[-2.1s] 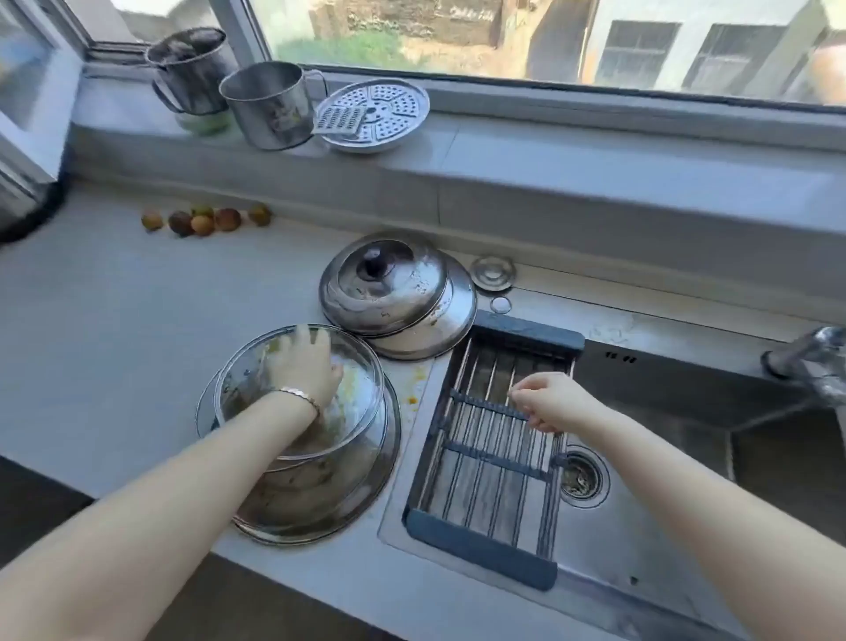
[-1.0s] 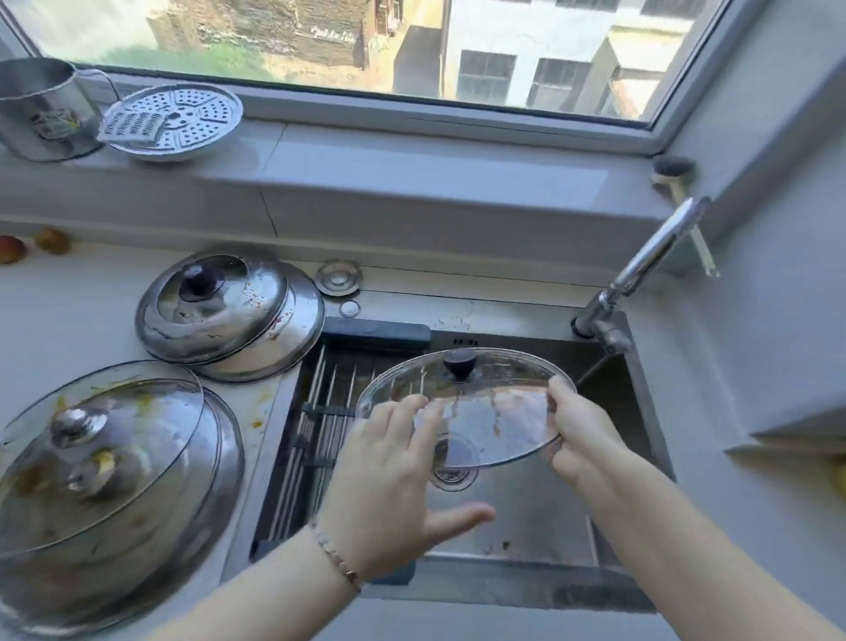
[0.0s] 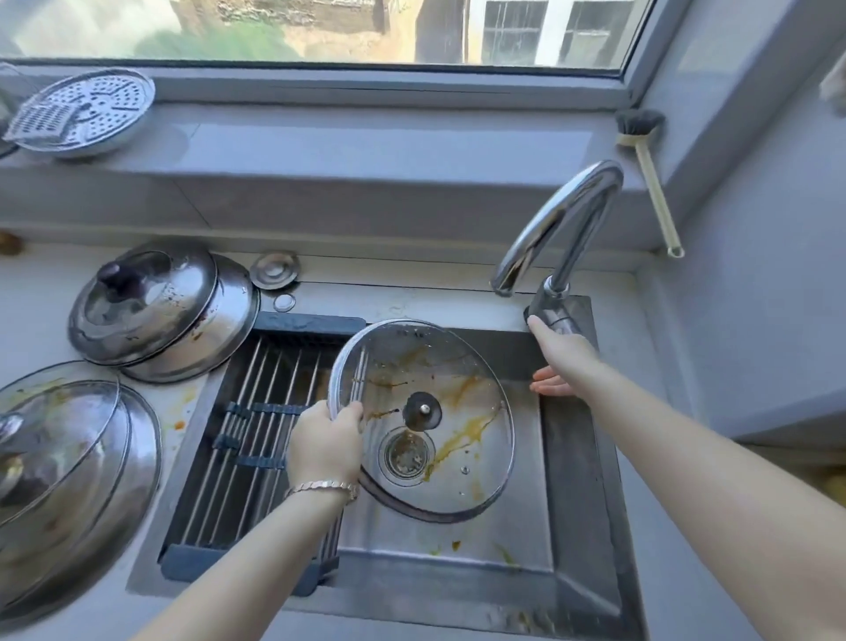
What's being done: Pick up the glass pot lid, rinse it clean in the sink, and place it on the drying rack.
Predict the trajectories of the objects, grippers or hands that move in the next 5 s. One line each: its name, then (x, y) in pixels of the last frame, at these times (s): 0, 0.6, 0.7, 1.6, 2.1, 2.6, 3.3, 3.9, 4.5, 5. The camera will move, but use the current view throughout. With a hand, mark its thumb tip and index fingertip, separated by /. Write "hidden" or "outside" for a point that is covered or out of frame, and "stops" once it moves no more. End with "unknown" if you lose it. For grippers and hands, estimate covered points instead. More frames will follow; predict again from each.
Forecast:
small glass lid with black knob: (422, 419) (441, 383) (444, 382) (459, 397) (468, 402) (435, 389) (449, 393) (463, 394) (474, 410) (461, 394)
left hand: (352, 397)/(351, 426) (370, 372)/(381, 394) (373, 373)/(383, 393) (381, 384)/(389, 403) (391, 389)/(396, 409) (364, 383)/(374, 404) (375, 381)/(381, 404) (388, 382)/(391, 402) (393, 400)/(400, 419) (400, 393)/(396, 435)
right hand: (527, 318)/(535, 338) (557, 342)/(552, 350) (558, 344)/(551, 350) (417, 370)/(435, 319) (430, 391)/(444, 330) (546, 322)/(543, 361) (553, 330)/(560, 354) (392, 417)/(397, 352) (399, 389)/(396, 329) (455, 346)/(492, 317)

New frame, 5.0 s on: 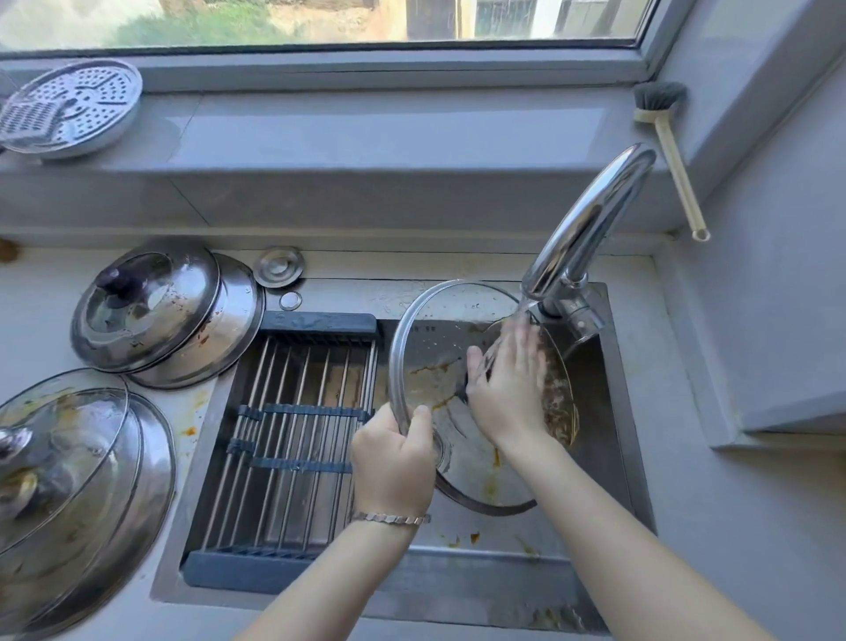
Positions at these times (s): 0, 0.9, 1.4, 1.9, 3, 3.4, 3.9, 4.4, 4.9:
small glass lid with black knob: (484, 397) (465, 377) (450, 366) (425, 346) (516, 488) (479, 411) (478, 413) (472, 421) (461, 410)
left hand: (419, 397)/(418, 442) (381, 381)/(389, 407) (382, 379)/(379, 416) (365, 350)/(369, 392) (519, 479)/(517, 446) (442, 369)/(464, 399) (429, 353)/(460, 393) (400, 355)/(428, 409) (371, 359)/(417, 392)
right hand: (472, 344)/(509, 311) (401, 409)/(385, 358) (457, 358)/(514, 297) (435, 463)/(437, 449) (490, 449)/(475, 440) (504, 324)/(517, 302) (470, 308)/(499, 297) (411, 342)/(441, 304) (507, 324)/(510, 310)

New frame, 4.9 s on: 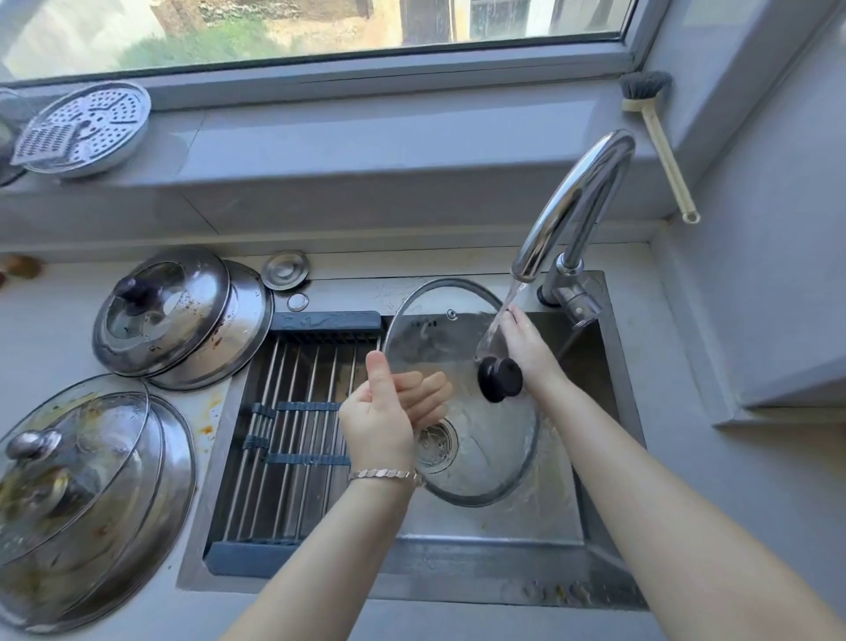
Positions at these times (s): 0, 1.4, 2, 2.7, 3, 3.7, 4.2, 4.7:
small glass lid with black knob: (461, 391) (478, 399) (441, 374) (476, 404) (512, 392) (430, 452) (501, 441) (448, 426)
left hand: (375, 347)/(419, 376) (371, 361)/(413, 384) (335, 342)/(383, 360) (378, 360)/(395, 360) (410, 393)/(444, 409) (367, 379)/(372, 405) (540, 446)/(513, 438) (363, 360)/(398, 367)
right hand: (504, 311)/(508, 299) (386, 348)/(388, 306) (384, 370)/(375, 317) (565, 373)/(542, 382) (575, 309)/(557, 317) (489, 417)/(482, 439) (550, 425)/(537, 421) (497, 462)/(495, 416)

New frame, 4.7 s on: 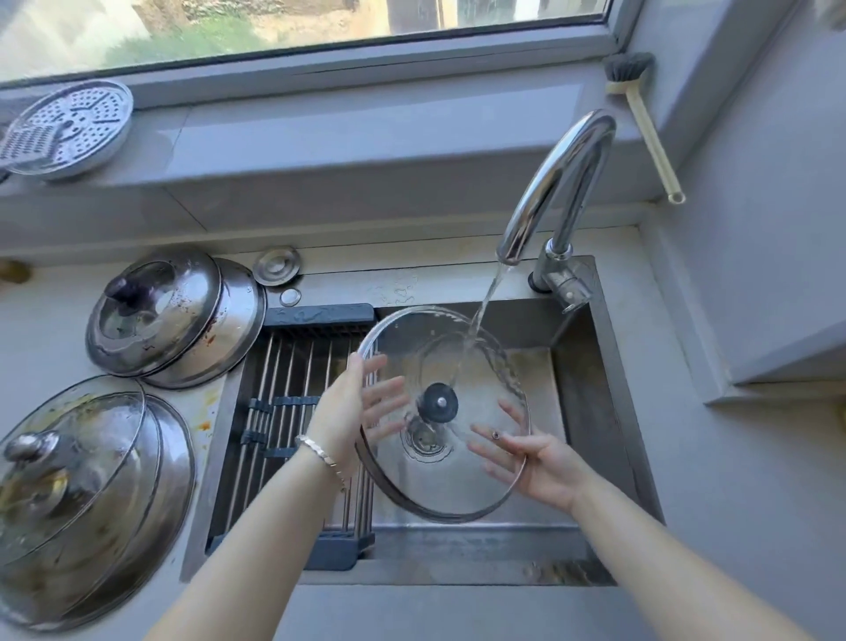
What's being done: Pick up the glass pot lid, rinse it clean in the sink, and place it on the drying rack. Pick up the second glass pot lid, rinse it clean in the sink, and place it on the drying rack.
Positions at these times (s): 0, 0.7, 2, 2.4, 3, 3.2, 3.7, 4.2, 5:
small glass lid with black knob: (442, 412) (491, 392) (452, 396) (496, 433) (458, 441) (389, 407) (325, 398) (338, 406) (327, 407)
left hand: (355, 350)/(391, 357) (420, 405)/(433, 422) (402, 380)/(398, 391) (387, 437)/(393, 440) (344, 472)/(350, 478) (276, 474)/(282, 479) (221, 464)/(223, 471) (231, 462)/(231, 468) (31, 433)/(36, 429)
right hand: (491, 446)/(489, 402) (528, 329)/(525, 333) (442, 432)/(438, 424) (525, 398)/(528, 397) (491, 402)/(494, 400) (436, 376)/(437, 375) (353, 378)/(355, 376) (363, 389)/(398, 383) (286, 419)/(298, 400)

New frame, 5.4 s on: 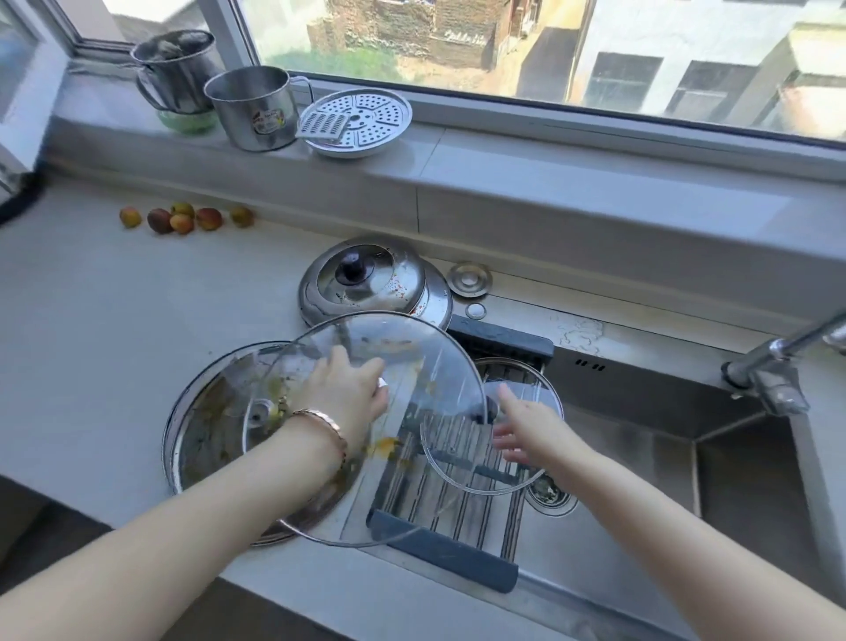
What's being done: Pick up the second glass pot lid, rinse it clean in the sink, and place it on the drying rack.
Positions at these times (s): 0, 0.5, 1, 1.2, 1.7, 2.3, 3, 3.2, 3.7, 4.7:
large glass lid with steel knob: (365, 427) (634, 491) (704, 490) (677, 464) (675, 449) (705, 456) (733, 479) (734, 479) (724, 481) (727, 467)
chrome faucet lever handle: (783, 395) (783, 395) (783, 395) (783, 395) (787, 397) (804, 399) (816, 402) stops
left hand: (381, 375)/(368, 372) (582, 405)/(532, 368) (603, 398)/(629, 440) (583, 384)/(618, 422) (593, 367)/(628, 409) (620, 369)/(657, 415) (645, 384)/(673, 433) (648, 384)/(683, 437) (642, 384)/(677, 433) (651, 382)/(686, 438)
right hand: (496, 383)/(487, 418) (774, 453)/(738, 477) (840, 459)/(807, 480) (793, 426)/(751, 445) (767, 402)/(749, 412) (778, 411)/(761, 426) (664, 402)/(675, 360) (669, 376)/(686, 346) (657, 386)/(671, 346) (682, 366)/(698, 346)

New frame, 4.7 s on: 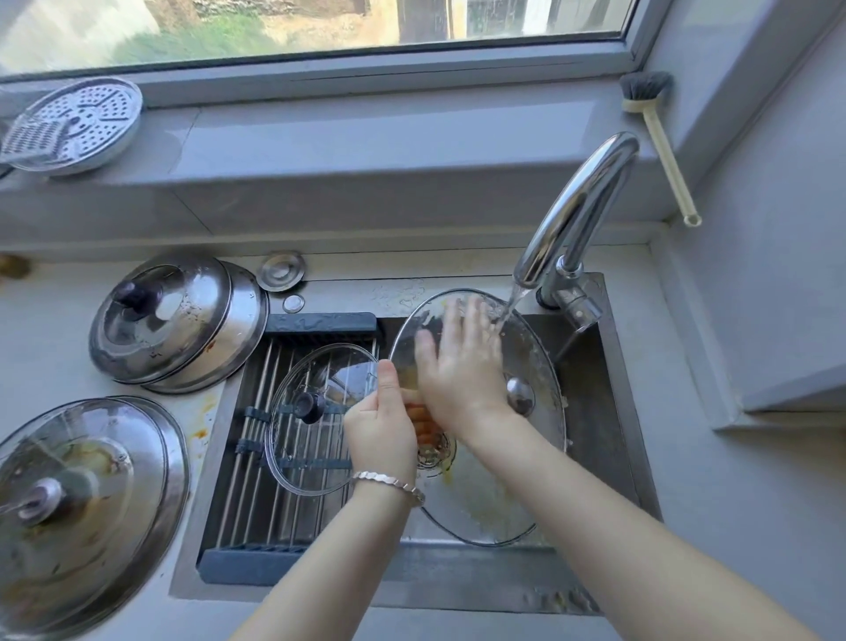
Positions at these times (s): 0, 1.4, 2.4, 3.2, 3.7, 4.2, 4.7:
large glass lid with steel knob: (477, 416) (413, 368) (461, 416) (457, 429) (543, 475) (496, 413) (505, 411)
left hand: (384, 355)/(425, 403) (290, 376)/(355, 385) (346, 366)/(400, 410) (386, 389)/(412, 418) (522, 521)/(507, 411) (420, 382)/(438, 366) (384, 373)/(419, 367)
right hand: (421, 325)/(455, 294) (430, 405)/(482, 354) (438, 310)/(458, 266) (477, 527)/(474, 420) (536, 417)/(524, 419) (484, 315)/(511, 274) (424, 355)/(435, 297)

